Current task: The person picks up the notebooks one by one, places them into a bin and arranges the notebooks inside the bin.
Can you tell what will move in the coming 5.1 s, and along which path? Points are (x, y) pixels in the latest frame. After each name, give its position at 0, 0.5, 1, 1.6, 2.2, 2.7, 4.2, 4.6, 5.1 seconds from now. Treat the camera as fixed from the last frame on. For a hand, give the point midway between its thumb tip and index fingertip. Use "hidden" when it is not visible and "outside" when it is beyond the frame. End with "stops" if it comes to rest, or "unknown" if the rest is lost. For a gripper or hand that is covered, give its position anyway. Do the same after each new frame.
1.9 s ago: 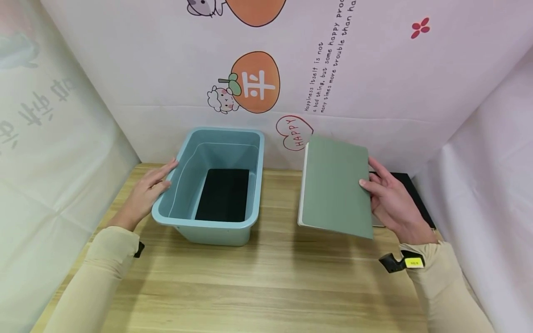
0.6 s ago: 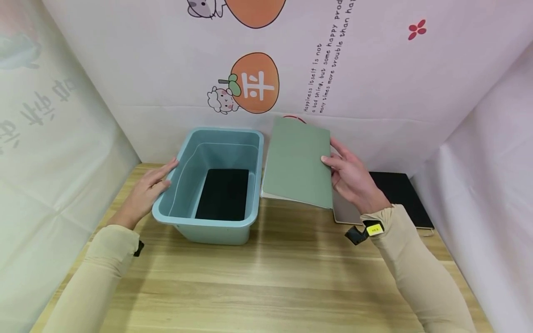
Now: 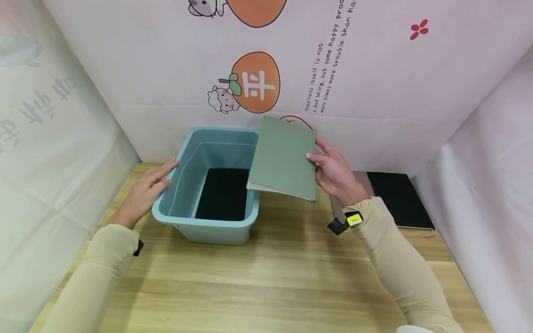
green notebook: (284, 157) (264, 155) (243, 153) (230, 151) (221, 155) (215, 152) (211, 168) stops
right hand: (315, 144) (296, 142) (278, 140) (265, 139) (257, 142) (253, 141) (245, 147) (244, 149) (244, 152)

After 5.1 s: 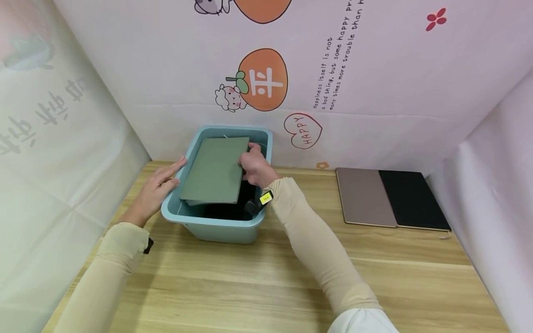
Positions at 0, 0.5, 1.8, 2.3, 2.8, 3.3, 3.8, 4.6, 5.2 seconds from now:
green notebook: (217, 169) (215, 171) (233, 193) stops
right hand: (251, 151) (249, 154) (231, 145) (231, 146) (242, 144) (253, 145) unknown

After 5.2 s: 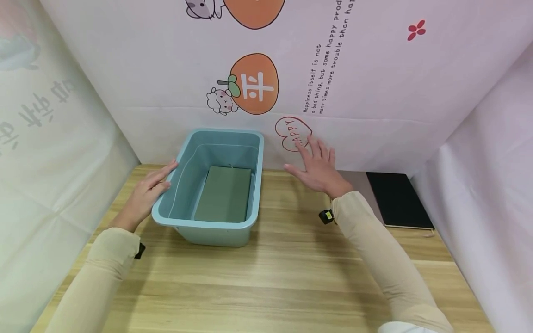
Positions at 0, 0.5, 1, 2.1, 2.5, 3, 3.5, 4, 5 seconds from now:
gray-brown notebook: (359, 188) (359, 188) (359, 188) (359, 188) (359, 188) (359, 188) (359, 188) (349, 197) (346, 198)
right hand: (297, 153) (312, 153) unknown

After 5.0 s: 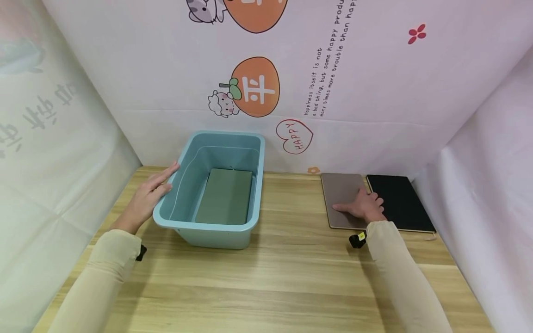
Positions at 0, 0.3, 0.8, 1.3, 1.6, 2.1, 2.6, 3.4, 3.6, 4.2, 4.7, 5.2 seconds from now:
gray-brown notebook: (346, 201) (347, 201) (347, 201) (347, 202) (347, 201) (347, 201) (346, 200) (345, 198) (345, 198) (342, 196) (339, 193) (336, 190)
right hand: (354, 196) (357, 195) (362, 197) (362, 197) (364, 196) (367, 193) (366, 191) (371, 187) (371, 188) (370, 186) (366, 184) (363, 181)

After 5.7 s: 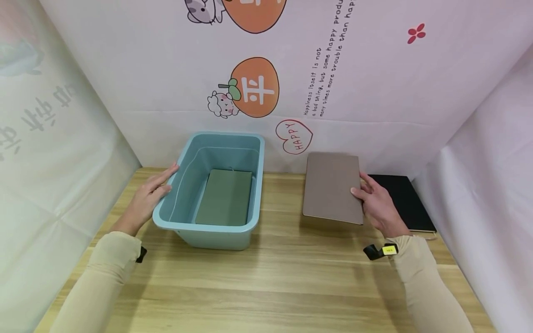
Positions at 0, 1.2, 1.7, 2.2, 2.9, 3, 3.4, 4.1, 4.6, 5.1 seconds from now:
gray-brown notebook: (332, 187) (321, 180) (315, 178) (306, 176) (296, 174) (293, 174) (284, 172) (271, 174) (263, 173) (253, 171)
right hand: (360, 179) (350, 171) (343, 168) (336, 167) (325, 165) (323, 165) (315, 165) (302, 166) (293, 165) (284, 163)

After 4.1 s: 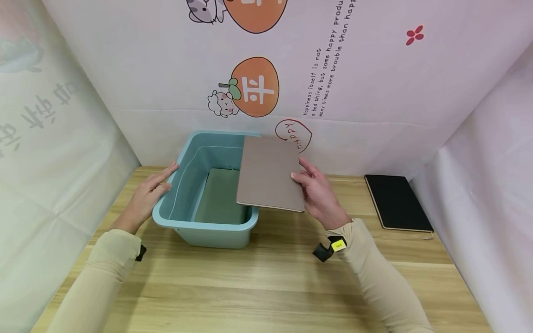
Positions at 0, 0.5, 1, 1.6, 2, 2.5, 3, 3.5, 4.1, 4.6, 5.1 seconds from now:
gray-brown notebook: (271, 173) (262, 172) (253, 170) (242, 166) (234, 163) (229, 160) (225, 158) (220, 160) (215, 163) stops
right hand: (301, 165) (293, 164) (284, 162) (273, 159) (266, 155) (261, 153) (257, 150) (254, 150) (249, 151) (245, 151) (239, 153)

